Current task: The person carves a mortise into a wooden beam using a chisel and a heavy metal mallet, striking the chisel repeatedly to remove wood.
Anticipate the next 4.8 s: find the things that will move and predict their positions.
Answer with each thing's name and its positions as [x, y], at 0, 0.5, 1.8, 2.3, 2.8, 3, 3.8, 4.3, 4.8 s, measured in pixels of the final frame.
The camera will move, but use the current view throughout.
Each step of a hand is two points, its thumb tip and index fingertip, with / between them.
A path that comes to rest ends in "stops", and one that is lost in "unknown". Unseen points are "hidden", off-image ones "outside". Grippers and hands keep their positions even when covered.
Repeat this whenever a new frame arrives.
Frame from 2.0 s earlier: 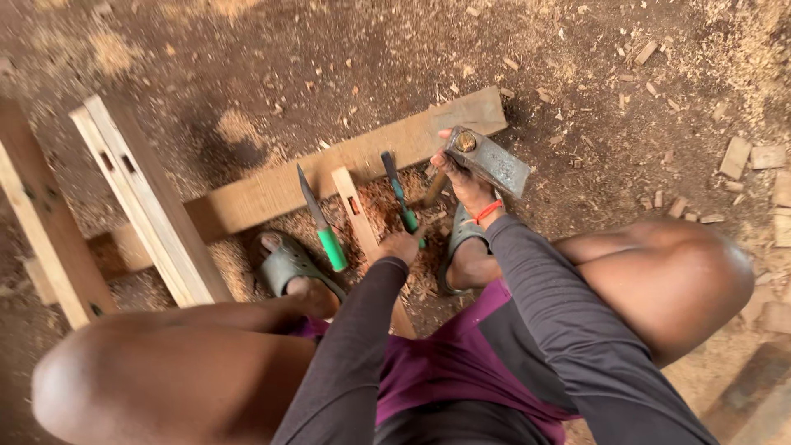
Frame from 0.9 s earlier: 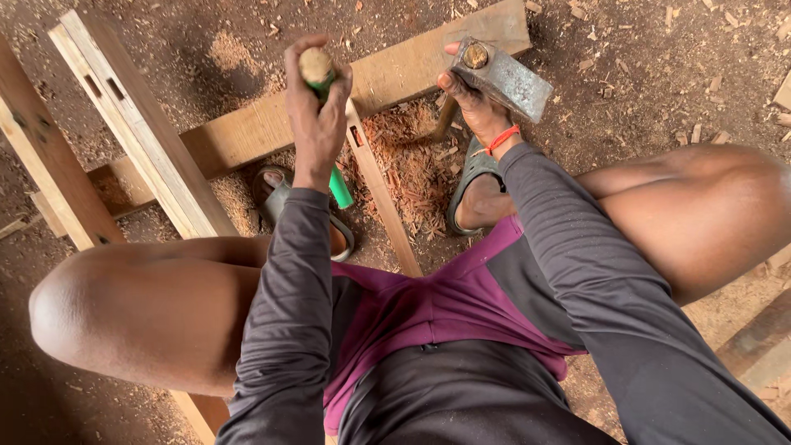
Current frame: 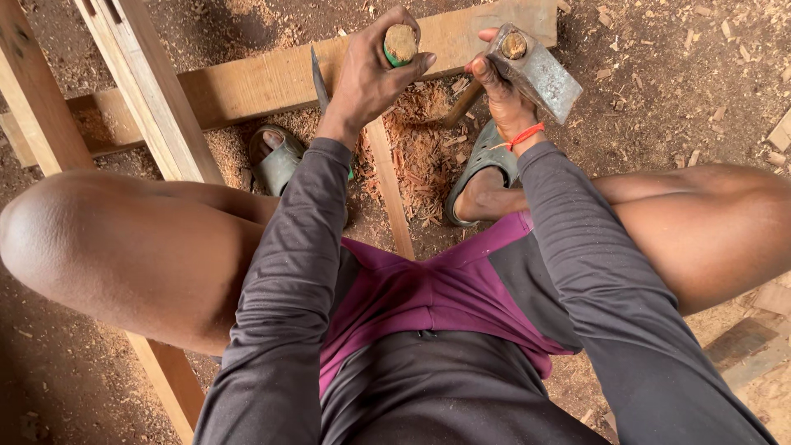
chisel with green and wooden handle: [399, 46] [396, 45] hidden [382, 48] [373, 53] [372, 54] [347, 59] [367, 57] hidden
metal mallet with wooden handle: [531, 74] [528, 72] [393, 100] [478, 48] [480, 52] [482, 56] [424, 59] [475, 55] [428, 65]
left hand: [434, 58]/[415, 36] [432, 57]/[415, 34] [395, 106]/[376, 64] [416, 64]/[400, 32] [412, 69]/[391, 38] [396, 73]/[375, 36] [372, 90]/[354, 40] [395, 71]/[369, 27] [381, 86]/[356, 35]
right hand: [477, 70]/[483, 36] [470, 70]/[479, 36] [358, 123]/[375, 48] [383, 81]/[404, 41] [381, 92]/[402, 50] [379, 92]/[400, 55] [357, 91]/[380, 28] [371, 82]/[393, 52] [347, 112]/[362, 57]

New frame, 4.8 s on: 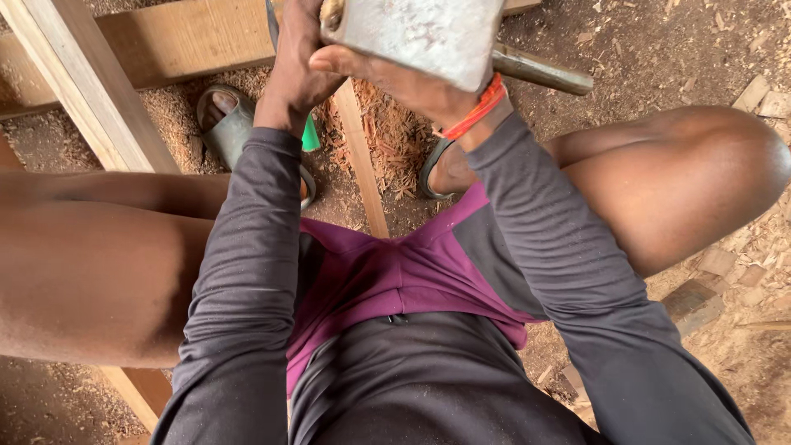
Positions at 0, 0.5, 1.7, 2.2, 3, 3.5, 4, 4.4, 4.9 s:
chisel with green and wooden handle: hidden hidden hidden hidden hidden hidden [315, 25] [311, 16] [306, 2]
metal mallet with wooden handle: [418, 35] [372, 47] [374, 66] [367, 76] [379, 58] [413, 30] [385, 51] [391, 42] [374, 62]
left hand: [356, 51]/outside [369, 67]/[342, 0] [358, 69]/[325, 16] [373, 90]/[343, 31] [369, 76]/[347, 9] [374, 45]/[356, 4] [361, 58]/[340, 14] [372, 59]/[348, 4] [369, 77]/[345, 28]
right hand: [320, 89]/[337, 19] [321, 87]/outside [320, 99]/outside [326, 116]/[329, 29] [330, 101]/[339, 9] [331, 80]/[338, 23] [329, 99]/[337, 10] [330, 93]/[340, 5] [335, 109]/[337, 39]

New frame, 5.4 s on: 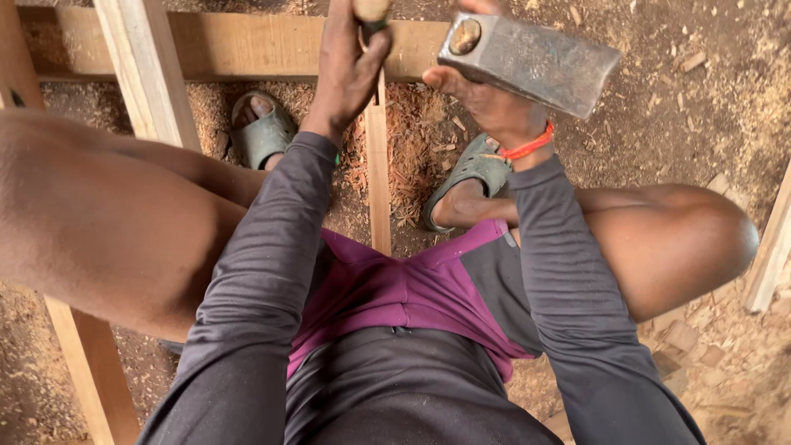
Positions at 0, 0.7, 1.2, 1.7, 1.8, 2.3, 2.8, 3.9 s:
chisel with green and wooden handle: [372, 22] [361, 52] [368, 57] hidden hidden hidden hidden [380, 43]
metal mallet with wooden handle: [526, 64] [521, 67] [505, 66] [437, 51] [428, 56] [439, 43] [479, 37] [525, 49]
left hand: [390, 28]/outside [393, 52]/[374, 51] [398, 58]/[384, 51] [394, 78]/[371, 38] [394, 76]/[370, 34] [385, 71]/[371, 38] [405, 68]/[392, 30] [413, 49]/[398, 37]
right hand: [425, 87]/[462, 13] [420, 95]/[457, 7] [402, 98]/[433, 17] [371, 96]/[388, 51] [368, 99]/[386, 44] [374, 93]/[394, 41] [376, 83]/[386, 46] [415, 81]/[441, 72]

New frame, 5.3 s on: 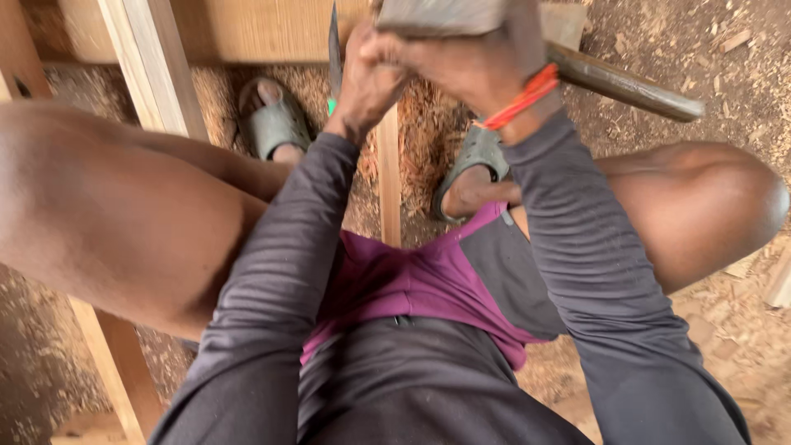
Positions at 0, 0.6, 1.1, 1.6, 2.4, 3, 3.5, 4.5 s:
chisel with green and wooden handle: hidden [398, 10] [383, 16] hidden hidden hidden hidden [396, 21]
metal mallet with wooden handle: [445, 17] [533, 26] [549, 28] [435, 15] [429, 65] [428, 65] [439, 95] [608, 74]
left hand: [421, 53]/[410, 47] [424, 32]/outside [418, 23]/[403, 11] [411, 42]/outside [424, 93]/[401, 30] [417, 93]/[395, 36] [434, 110]/[429, 52] [446, 26]/[421, 18]
right hand: [380, 58]/[401, 25] [411, 75]/[435, 37] [426, 74]/[452, 39] [378, 59]/[419, 7] [381, 112]/[404, 49] [393, 102]/[422, 57] [400, 123]/[416, 74] [502, 84]/outside

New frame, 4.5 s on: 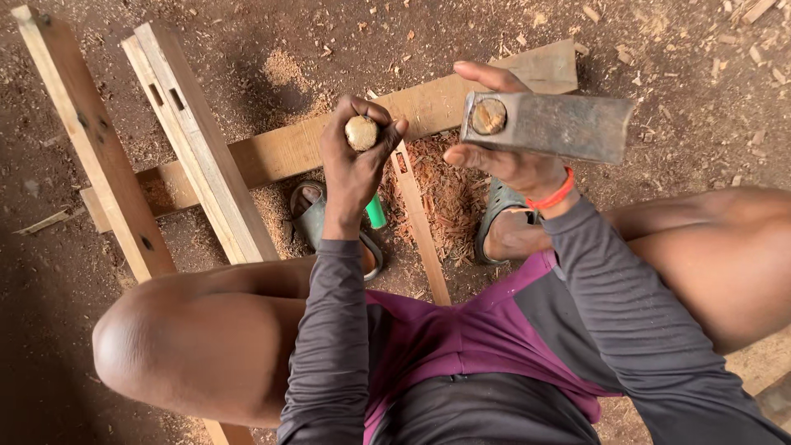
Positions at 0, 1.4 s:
chisel with green and wooden handle: [361, 133] [346, 142]
metal mallet with wooden handle: [544, 125] [502, 120]
left hand: [402, 121]/[380, 124] [372, 126]/[361, 123]
right hand: [449, 163]/[462, 70] [452, 142]/[452, 105]

